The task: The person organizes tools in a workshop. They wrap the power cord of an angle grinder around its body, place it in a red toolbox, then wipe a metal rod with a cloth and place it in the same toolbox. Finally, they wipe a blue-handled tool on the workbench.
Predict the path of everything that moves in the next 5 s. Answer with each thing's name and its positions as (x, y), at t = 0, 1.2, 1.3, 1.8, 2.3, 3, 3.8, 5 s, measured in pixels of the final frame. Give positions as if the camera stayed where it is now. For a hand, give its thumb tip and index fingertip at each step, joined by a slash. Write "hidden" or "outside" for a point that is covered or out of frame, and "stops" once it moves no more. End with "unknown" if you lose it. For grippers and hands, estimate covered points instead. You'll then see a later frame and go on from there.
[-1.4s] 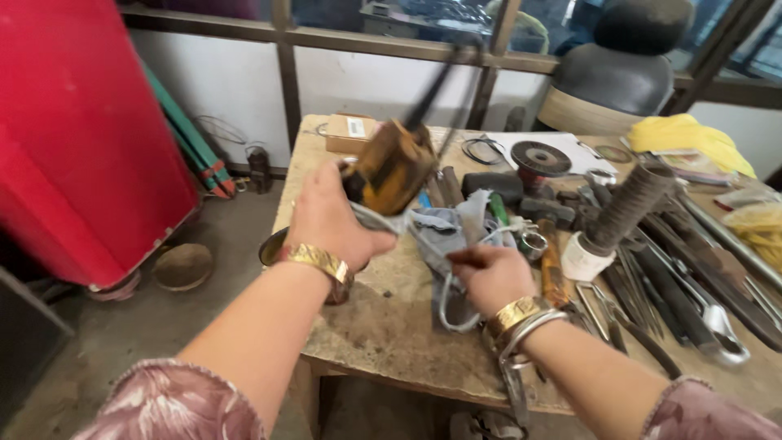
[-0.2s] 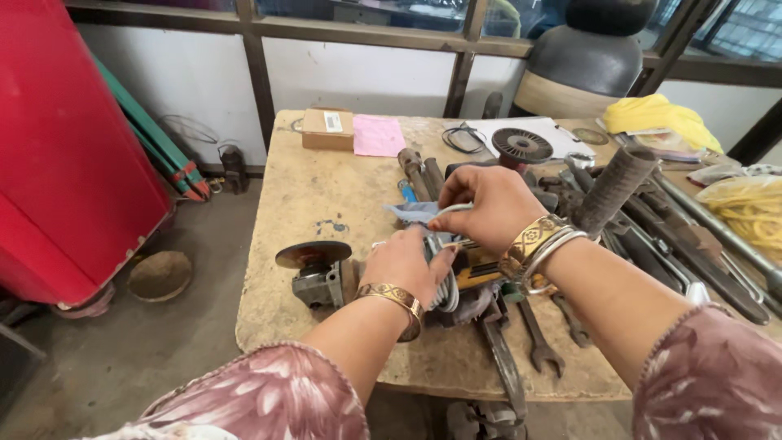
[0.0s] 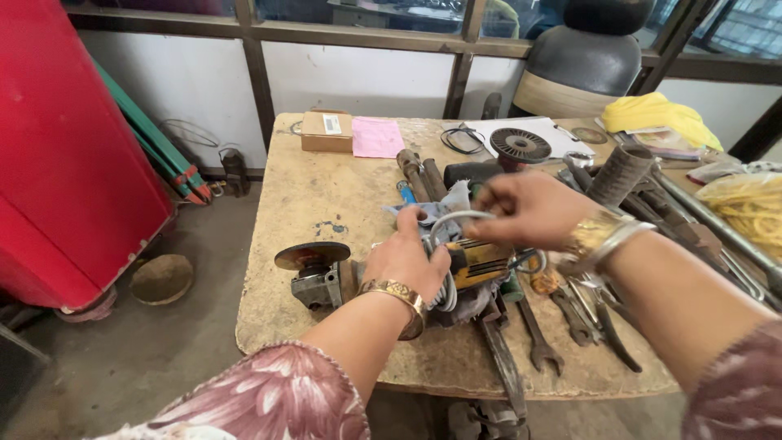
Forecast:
yellow angle grinder with grey cord: (422, 271) (419, 276) (418, 272) (398, 264) (365, 225) (390, 275) (385, 264) (375, 254)
left hand: (442, 252)/(414, 217) (430, 251)/(444, 224) (464, 301)/(437, 222) (419, 316)/(412, 216) (389, 273)/(341, 186) (419, 273)/(391, 225) (414, 254)/(391, 235) (394, 305)/(371, 221)
right hand: (471, 236)/(488, 227) (554, 210)/(555, 200) (555, 221)/(555, 213) (517, 235)/(510, 228) (431, 297)/(424, 282) (431, 262)/(420, 240) (445, 269)/(414, 213) (450, 255)/(444, 216)

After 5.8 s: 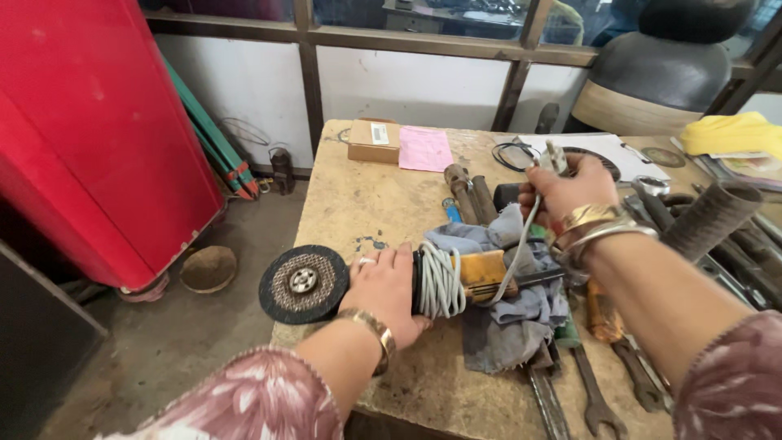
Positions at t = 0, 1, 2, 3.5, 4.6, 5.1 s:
yellow angle grinder with grey cord: (422, 280) (416, 274) (418, 278) (411, 295) (408, 243) (430, 262)
left hand: (429, 324)/(403, 241) (416, 289)/(418, 258) (445, 248)/(424, 255) (382, 331)/(397, 268) (390, 244)/(406, 216) (408, 264)/(421, 231)
right hand: (533, 167)/(546, 162) (442, 228)/(435, 240) (458, 259)/(461, 220) (460, 241)/(483, 249) (484, 241)/(487, 232) (463, 185)/(483, 188)

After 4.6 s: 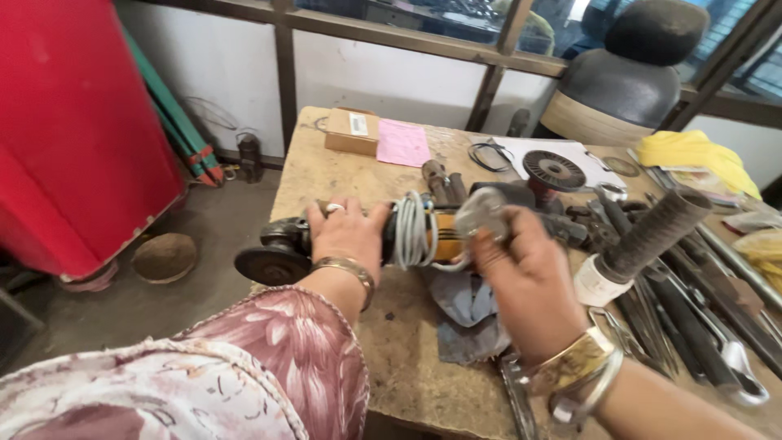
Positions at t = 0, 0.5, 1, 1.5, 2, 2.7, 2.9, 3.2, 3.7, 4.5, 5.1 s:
yellow angle grinder with grey cord: (389, 235) (408, 255) (393, 276) (387, 254) (396, 250) (399, 254) (399, 251) (395, 251) (394, 251) (397, 253) (391, 250)
left hand: (369, 236)/(385, 208) (386, 257)/(400, 224) (360, 323)/(358, 272) (358, 254)/(375, 224) (428, 230)/(403, 221) (427, 222)/(393, 220) (418, 220)/(394, 228) (417, 213)/(397, 221) (419, 212)/(416, 221) (432, 250)/(417, 247) (427, 250)/(391, 219)
right hand: (468, 234)/(470, 225) (443, 180)/(462, 185) (434, 227)/(453, 234) (439, 245)/(458, 225) (438, 240)/(454, 206) (436, 224)/(448, 193) (437, 229)/(439, 196) (429, 234)/(439, 201) (431, 231)/(440, 203) (437, 234)/(419, 204) (428, 257)/(451, 195)

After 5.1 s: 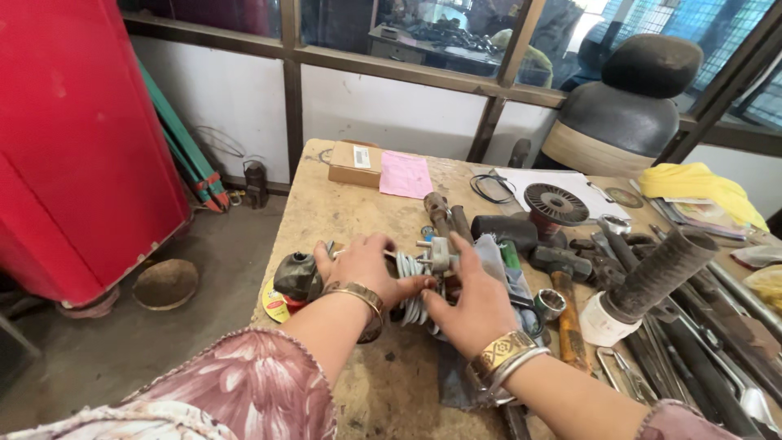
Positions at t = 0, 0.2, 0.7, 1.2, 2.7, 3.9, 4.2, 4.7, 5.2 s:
yellow angle grinder with grey cord: (391, 286) (391, 286) (392, 287) (392, 285) (379, 283) (252, 262) (214, 325) outside hidden
left hand: (428, 286)/(391, 253) (423, 275)/(405, 258) (414, 287)/(409, 265) (417, 284)/(412, 265) (313, 262)/(323, 308) (243, 217)/(259, 225) (177, 269)/(193, 269) outside unknown
right hand: (429, 294)/(452, 231) (431, 291)/(444, 234) (434, 263)/(450, 243) (445, 266)/(459, 246) (474, 317)/(480, 260) (537, 250)/(520, 245) (430, 299)/(395, 306) outside unknown

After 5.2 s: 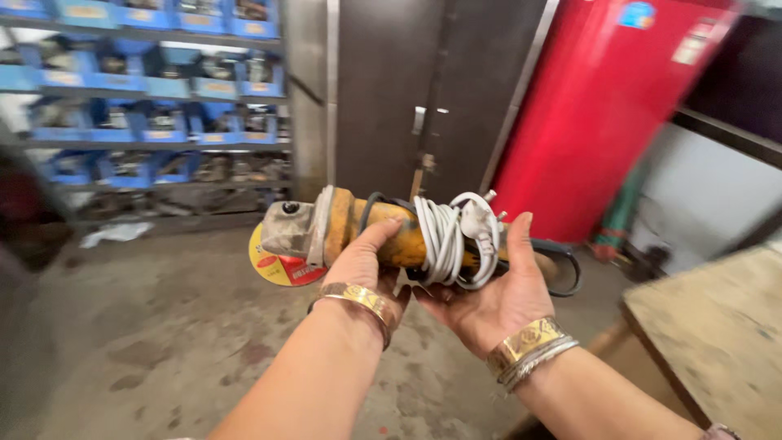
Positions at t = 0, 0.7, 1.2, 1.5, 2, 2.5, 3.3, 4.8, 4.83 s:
yellow angle grinder with grey cord: (393, 236) outside hidden hidden hidden hidden hidden hidden hidden
left hand: (397, 218)/(392, 220) outside unknown
right hand: (527, 215)/(449, 225) outside unknown

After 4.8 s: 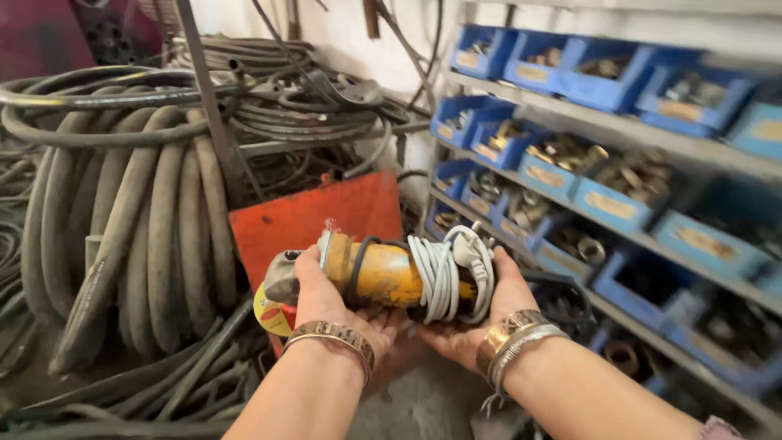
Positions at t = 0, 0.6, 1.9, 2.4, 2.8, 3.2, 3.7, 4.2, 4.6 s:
yellow angle grinder with grey cord: (385, 275) (369, 169) (331, 311) (326, 345) (330, 366) (339, 373) (338, 327) stops
left hand: (313, 236)/(363, 259) (330, 162)/(348, 178) (312, 315)/(319, 312) (304, 351)/(306, 352) (302, 371)/(300, 380) (310, 368)/(301, 380) (330, 330)/(307, 329) (312, 239)/(293, 220) (342, 190)/(334, 165)
right hand: (494, 243)/(442, 251) (423, 170)/(404, 183) (355, 319)/(341, 315) (351, 349)/(331, 333) (351, 361)/(336, 351) (361, 367)/(339, 369) (382, 298)/(370, 282) (385, 227)/(374, 204) (406, 200)/(402, 170)

